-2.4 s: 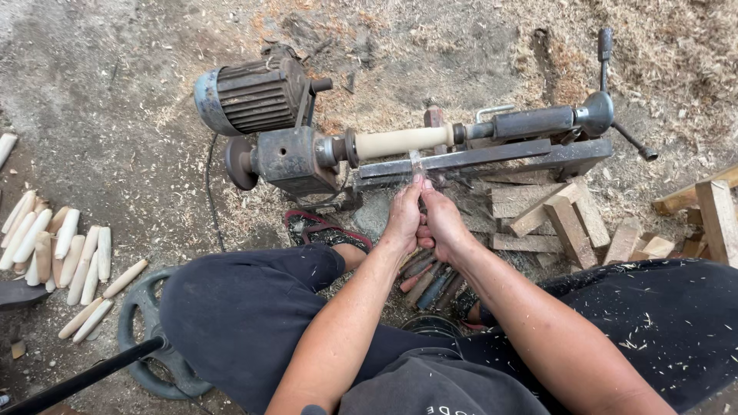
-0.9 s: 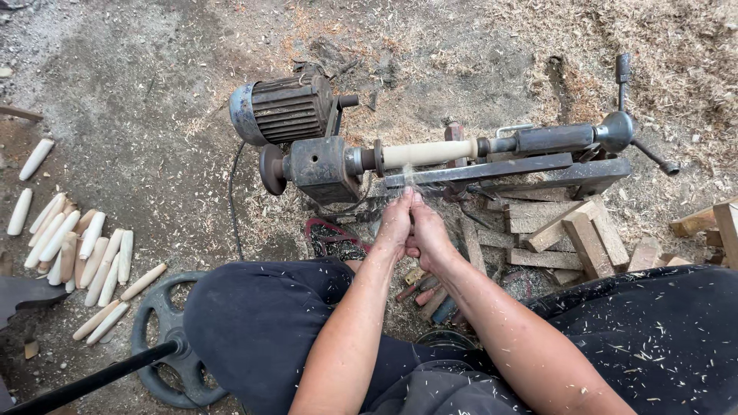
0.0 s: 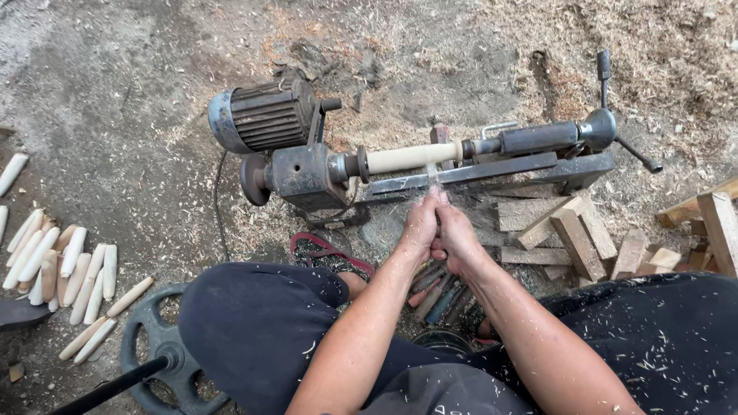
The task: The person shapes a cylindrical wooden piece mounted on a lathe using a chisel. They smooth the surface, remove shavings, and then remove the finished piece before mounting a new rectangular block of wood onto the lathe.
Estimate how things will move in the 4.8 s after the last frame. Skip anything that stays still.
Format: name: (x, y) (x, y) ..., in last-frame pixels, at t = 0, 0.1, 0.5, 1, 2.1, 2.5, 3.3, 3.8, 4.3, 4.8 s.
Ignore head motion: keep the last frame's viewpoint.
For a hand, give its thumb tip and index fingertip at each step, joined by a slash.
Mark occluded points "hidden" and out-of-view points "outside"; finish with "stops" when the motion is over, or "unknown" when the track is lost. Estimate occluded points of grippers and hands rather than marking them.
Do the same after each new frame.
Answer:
dark-handled flat chisel: (435, 191) (431, 192) (421, 192) (407, 194) (391, 193) hidden hidden hidden (460, 190) (460, 188)
left hand: (432, 189)/(445, 203) (427, 188)/(439, 201) (416, 188)/(429, 204) (403, 187)/(418, 204) (389, 192)/(404, 208) (451, 208)/(437, 192) (439, 204)/(433, 196) (451, 211)/(432, 199) (460, 180)/(474, 197) (457, 176)/(469, 198)
right hand: (440, 198)/(427, 213) (438, 195)/(422, 214) (429, 197)/(411, 211) (415, 197)/(401, 214) (396, 198)/(382, 214) (455, 216)/(458, 208) (444, 221)/(462, 226) (452, 224)/(465, 220) (470, 196)/(465, 212) (468, 188)/(459, 201)

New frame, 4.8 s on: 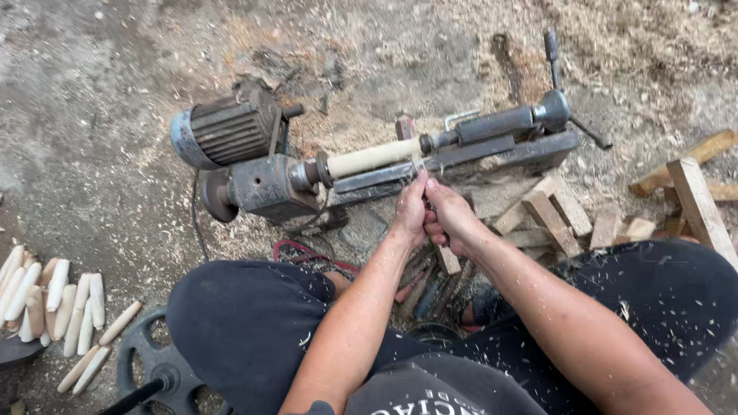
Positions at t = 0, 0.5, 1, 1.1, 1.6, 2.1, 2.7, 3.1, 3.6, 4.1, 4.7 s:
dark-handled flat chisel: (423, 182) (429, 179) (429, 179) (430, 180) (426, 169) (424, 172) (419, 176) (400, 183) (404, 179) (417, 178) (360, 193)
left hand: (419, 170)/(433, 191) (428, 166)/(437, 187) (428, 167)/(437, 185) (426, 167)/(440, 186) (423, 166)/(441, 184) (422, 165)/(437, 181) (415, 169)/(432, 186) (399, 177)/(414, 191) (400, 173)/(415, 192) (416, 170)/(428, 191) (358, 182)/(372, 202)
right hand: (430, 182)/(423, 196) (436, 178)/(434, 202) (435, 178)/(432, 202) (434, 178)/(432, 200) (433, 178)/(425, 197) (431, 173)/(422, 193) (425, 180)/(418, 199) (407, 185)/(394, 200) (409, 184)/(403, 202) (424, 183)/(422, 205) (365, 195)/(359, 218)

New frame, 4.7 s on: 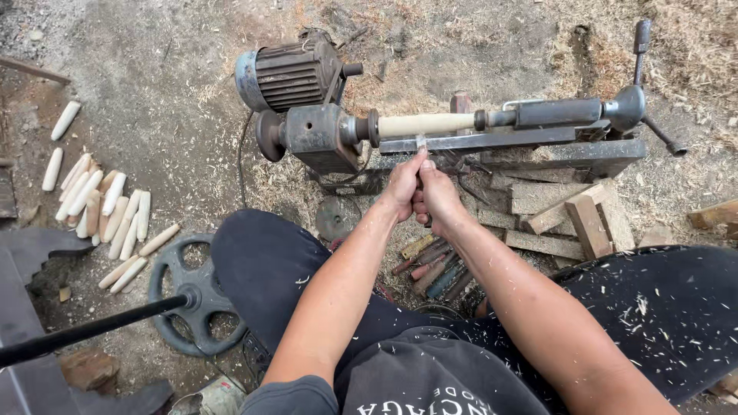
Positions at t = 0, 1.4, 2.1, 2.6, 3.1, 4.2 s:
dark-handled flat chisel: (422, 158) (398, 154) (428, 152) (460, 150) (467, 156) (459, 149)
left hand: (421, 147)/(431, 170) (394, 148)/(403, 169) (428, 145)/(437, 167) (460, 141)/(467, 162) (468, 146)/(478, 167) (457, 142)/(466, 166)
right hand: (427, 160)/(416, 181) (398, 158)/(383, 176) (433, 160)/(420, 175) (465, 156)/(449, 170) (474, 158)/(459, 175) (465, 156)/(449, 173)

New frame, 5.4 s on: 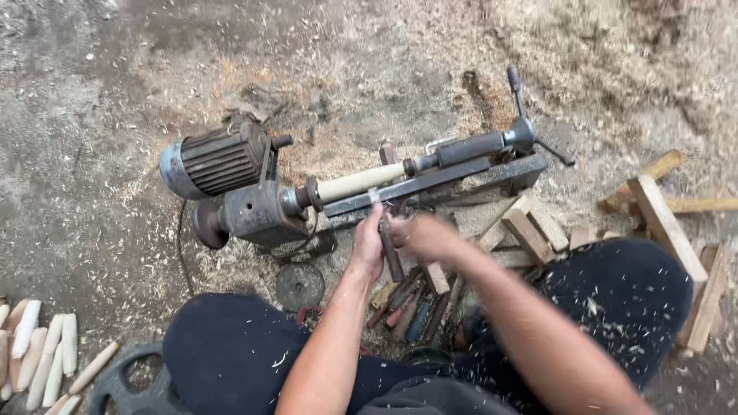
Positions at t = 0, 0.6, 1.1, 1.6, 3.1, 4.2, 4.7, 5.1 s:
dark-handled flat chisel: (385, 234) (385, 208) (385, 209) (388, 208) hidden hidden hidden hidden
yellow-handled wide chisel: (384, 292) (384, 292) (384, 292) (384, 292) (402, 297) (405, 240) (407, 239) (389, 246)
left hand: (373, 202)/(390, 215) (380, 199)/(411, 216) (379, 199)/(397, 215) (384, 199)/(401, 214) (406, 301)/(400, 304) (390, 202)/(406, 214) (392, 202)/(407, 213) (375, 207)/(391, 218)
right hand: (414, 231)/(408, 235) (393, 218)/(391, 234) (390, 214)/(390, 233) (392, 219)/(389, 236) (407, 262)/(426, 258) (394, 214)/(386, 218) (396, 213)/(388, 216) (379, 219)/(375, 228)

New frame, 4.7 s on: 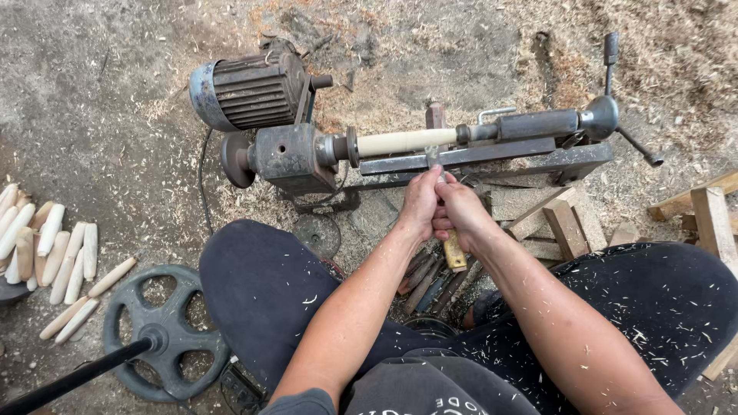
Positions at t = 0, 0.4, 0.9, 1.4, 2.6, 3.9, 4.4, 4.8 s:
yellow-handled wide chisel: (444, 210) (422, 216) (405, 216) (380, 216) (365, 221) (399, 212) (432, 207) (443, 208)
left hand: (434, 168)/(448, 183) (416, 170)/(430, 184) (401, 172)/(416, 187) (382, 171)/(396, 186) (370, 173)/(382, 187) (394, 168)/(407, 182) (422, 164)/(435, 179) (431, 163)/(444, 178)
right hand: (438, 181)/(428, 182) (418, 184)/(411, 193) (402, 185)/(394, 197) (385, 188)/(374, 195) (370, 185)/(358, 196) (396, 181)/(387, 197) (425, 175)/(416, 189) (433, 177)/(428, 191)

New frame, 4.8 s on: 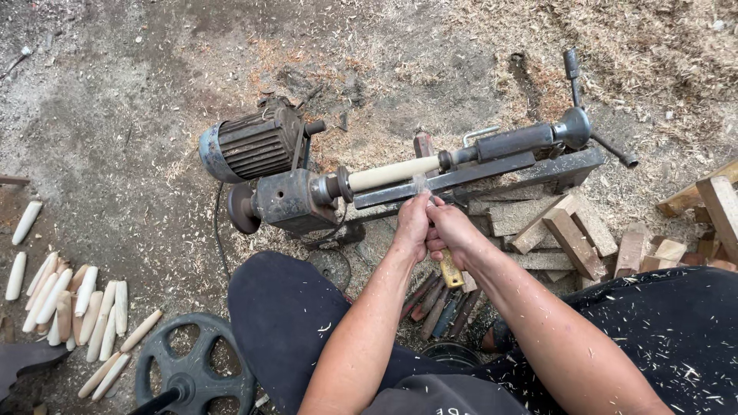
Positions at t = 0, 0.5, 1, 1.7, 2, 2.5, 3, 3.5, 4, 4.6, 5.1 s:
yellow-handled wide chisel: (437, 231) (446, 229) (455, 220) (464, 222) (456, 223) (434, 238) (380, 259) (381, 268) stops
narrow brown-handled parting tool: hidden hidden hidden hidden hidden hidden (429, 285) (443, 267) (460, 221) (459, 209) (455, 207)
left hand: (422, 189)/(437, 201) (427, 190)/(444, 200) (437, 185)/(456, 195) (440, 184)/(457, 192) (436, 185)/(453, 194) (426, 193)/(443, 205) (391, 252)/(387, 253) (438, 260)/(430, 273) (450, 195)/(459, 201) (444, 183)/(467, 192) (441, 182)/(461, 195)
right hand: (425, 202)/(422, 216) (435, 203)/(431, 217) (443, 196)/(453, 214) (446, 194)/(452, 210) (440, 196)/(448, 214) (423, 209)/(427, 222) (433, 282)/(434, 277) (450, 273)/(457, 268) (458, 201)/(451, 218) (457, 188)/(455, 203) (455, 186)/(452, 200)

